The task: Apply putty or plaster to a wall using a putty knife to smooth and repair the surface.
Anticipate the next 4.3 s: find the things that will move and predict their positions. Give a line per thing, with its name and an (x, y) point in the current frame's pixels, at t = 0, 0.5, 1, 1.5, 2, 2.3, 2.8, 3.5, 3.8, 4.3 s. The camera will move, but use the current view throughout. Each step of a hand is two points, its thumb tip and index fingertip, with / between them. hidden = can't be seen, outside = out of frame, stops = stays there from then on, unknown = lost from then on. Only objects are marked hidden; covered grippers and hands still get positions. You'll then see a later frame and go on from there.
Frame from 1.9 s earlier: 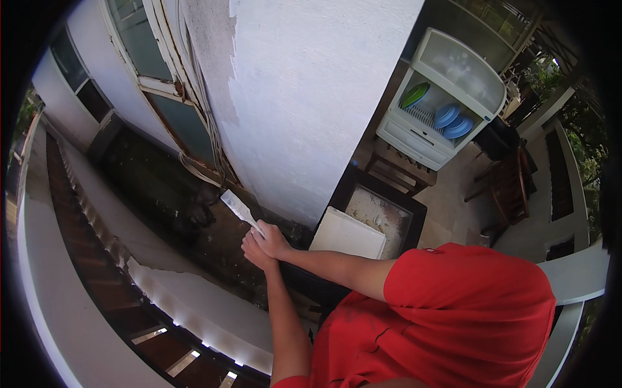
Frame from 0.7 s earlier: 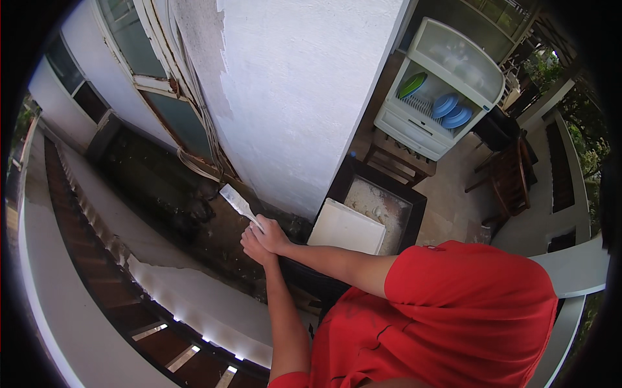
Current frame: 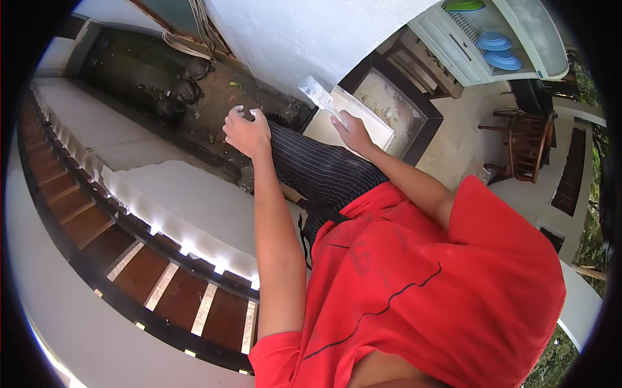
white paint-covered brush: (325, 101) (347, 138) (346, 138) (343, 136) (340, 149) (333, 144) (344, 157) (360, 145) (357, 150) (325, 114)
left hand: (253, 112)/(241, 110) (234, 128)/(222, 126) (240, 123)/(227, 122) (240, 127)/(227, 126) (237, 133)/(224, 133) (232, 134)/(219, 135) (230, 138)/(217, 139) (238, 111)/(225, 110) (240, 122)/(226, 121) (241, 129)/(228, 129)
right hand: (332, 120)/(339, 123) (353, 147)/(361, 149) (352, 145)/(358, 146) (350, 143)/(354, 140) (347, 154)/(346, 151) (342, 151)/(342, 148) (354, 162)/(355, 159) (371, 154)/(368, 154) (366, 156)/(366, 158) (340, 127)/(334, 130)

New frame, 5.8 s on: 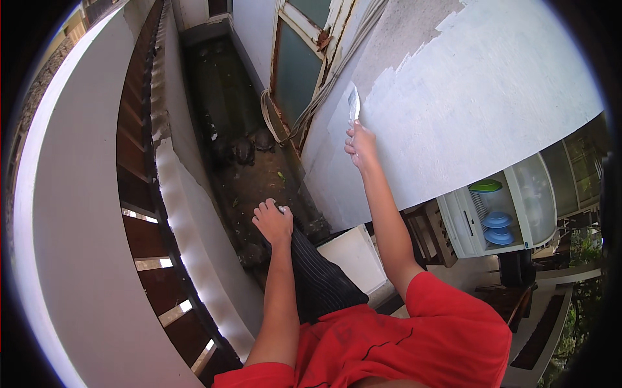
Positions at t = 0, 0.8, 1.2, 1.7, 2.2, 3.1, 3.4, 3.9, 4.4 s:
white paint-covered brush: (354, 105) (352, 112) (361, 124) (356, 108) (356, 112) (359, 116) (352, 118) (354, 120) (365, 126)
left hand: (282, 209)/(272, 203) (291, 208)/(282, 203) (300, 208)/(290, 202) (302, 209)/(292, 203) (300, 208)/(290, 202) (305, 208)/(295, 202) (300, 208)/(290, 202) (296, 207)/(286, 201) (292, 207)/(282, 202)
right hand: (356, 121)/(347, 124) (356, 126)/(346, 130) (361, 139)/(351, 142) (356, 123)/(346, 126) (355, 127)/(345, 129) (362, 132)/(348, 134) (359, 135)/(344, 138) (359, 135)/(345, 136) (367, 142)/(355, 142)

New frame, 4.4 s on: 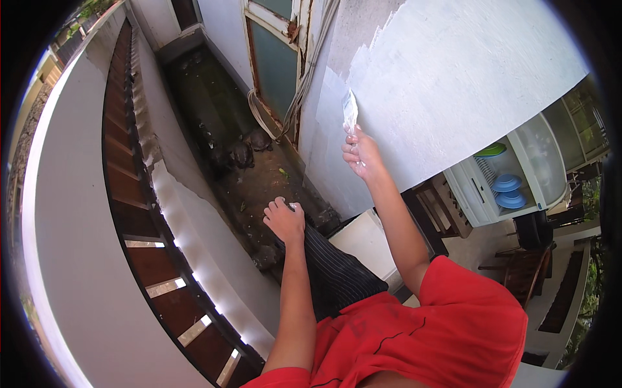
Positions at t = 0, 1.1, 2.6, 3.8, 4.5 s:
white paint-covered brush: (350, 111) (335, 91) (360, 238) (369, 252) (355, 252)
right hand: (355, 126)/(342, 129) (343, 105)/(331, 111) (363, 247)/(364, 252) (373, 259)/(374, 263) (359, 258)/(362, 261)

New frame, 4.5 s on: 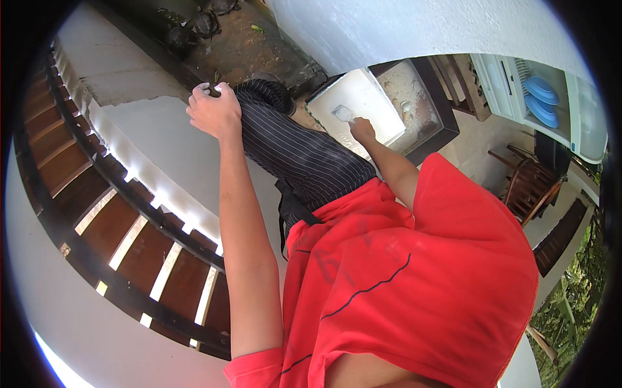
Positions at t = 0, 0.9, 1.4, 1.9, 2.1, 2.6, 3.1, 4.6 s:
white paint-covered brush: (345, 115) (366, 127) (360, 118) (319, 35) outside hidden hidden outside
left hand: (221, 87)/(206, 88) (230, 79)/(217, 78) (236, 77)/(222, 75) (226, 83)/(212, 83) (226, 85)/(213, 85) (227, 85)/(214, 85) (228, 83)/(214, 83) (238, 80)/(223, 79)
right hand: (350, 123)/(354, 125) (375, 137)/(374, 139) (373, 127)/(370, 134) (340, 58)/(324, 56) outside unknown

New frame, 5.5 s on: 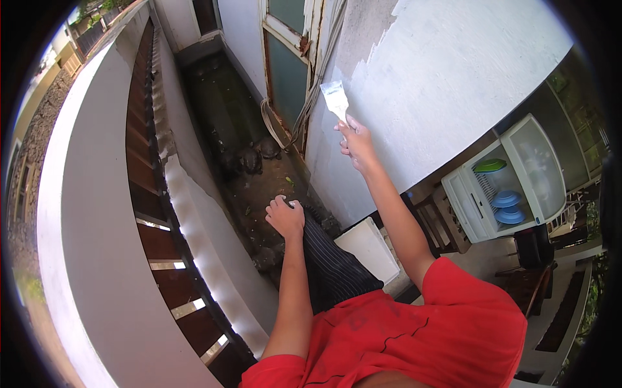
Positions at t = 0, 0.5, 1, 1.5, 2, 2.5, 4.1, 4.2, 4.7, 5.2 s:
white paint-covered brush: (337, 103) (351, 111) (343, 104) (345, 95) (350, 91) (339, 102) (368, 271) (360, 263) (351, 272) (367, 268)
left hand: (292, 202)/(283, 199) (293, 204)/(284, 200) (296, 202)/(287, 198) (300, 201)/(291, 196) (300, 201)/(290, 196) (292, 202)/(283, 198) (254, 227)/(246, 226) (251, 232)/(243, 231) (255, 225)/(247, 224) (267, 218)/(259, 215)
right hand: (343, 123)/(340, 118) (347, 133)/(348, 126) (347, 120)/(342, 114) (352, 117)/(345, 111) (351, 109)/(343, 108) (346, 113)/(336, 116) (373, 278)/(373, 276) (365, 272)/(364, 268) (360, 279)/(357, 276) (374, 280)/(372, 279)

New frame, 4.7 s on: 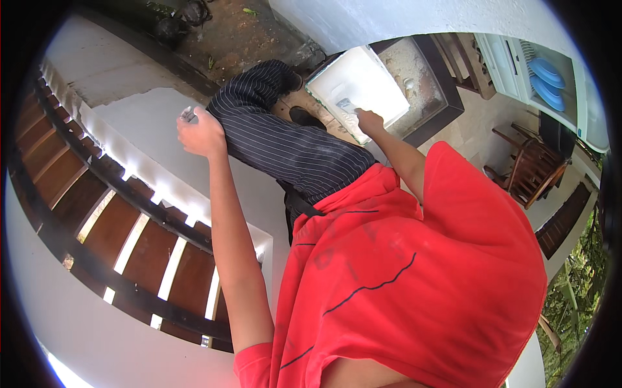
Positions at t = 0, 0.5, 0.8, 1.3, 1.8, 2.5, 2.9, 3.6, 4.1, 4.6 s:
white paint-covered brush: (349, 108) (369, 101) (370, 101) (375, 110) (378, 105) (358, 102) (322, 50) outside outside outside
left hand: (197, 111)/(189, 111) (206, 96)/(196, 96) (213, 90)/(203, 90) (225, 79)/(213, 78) (247, 38)/(232, 34) (244, 54)/(223, 47) (233, 65)/(219, 60) (266, 48)/(258, 41) (269, 45)/(259, 39) (275, 45)/(264, 38)
right hand: (361, 117)/(356, 113) (378, 116)/(376, 115) (376, 114)/(376, 114) (387, 124)/(383, 119) (382, 115)/(384, 112) (368, 120)/(371, 115) (337, 70)/(336, 67) outside outside outside

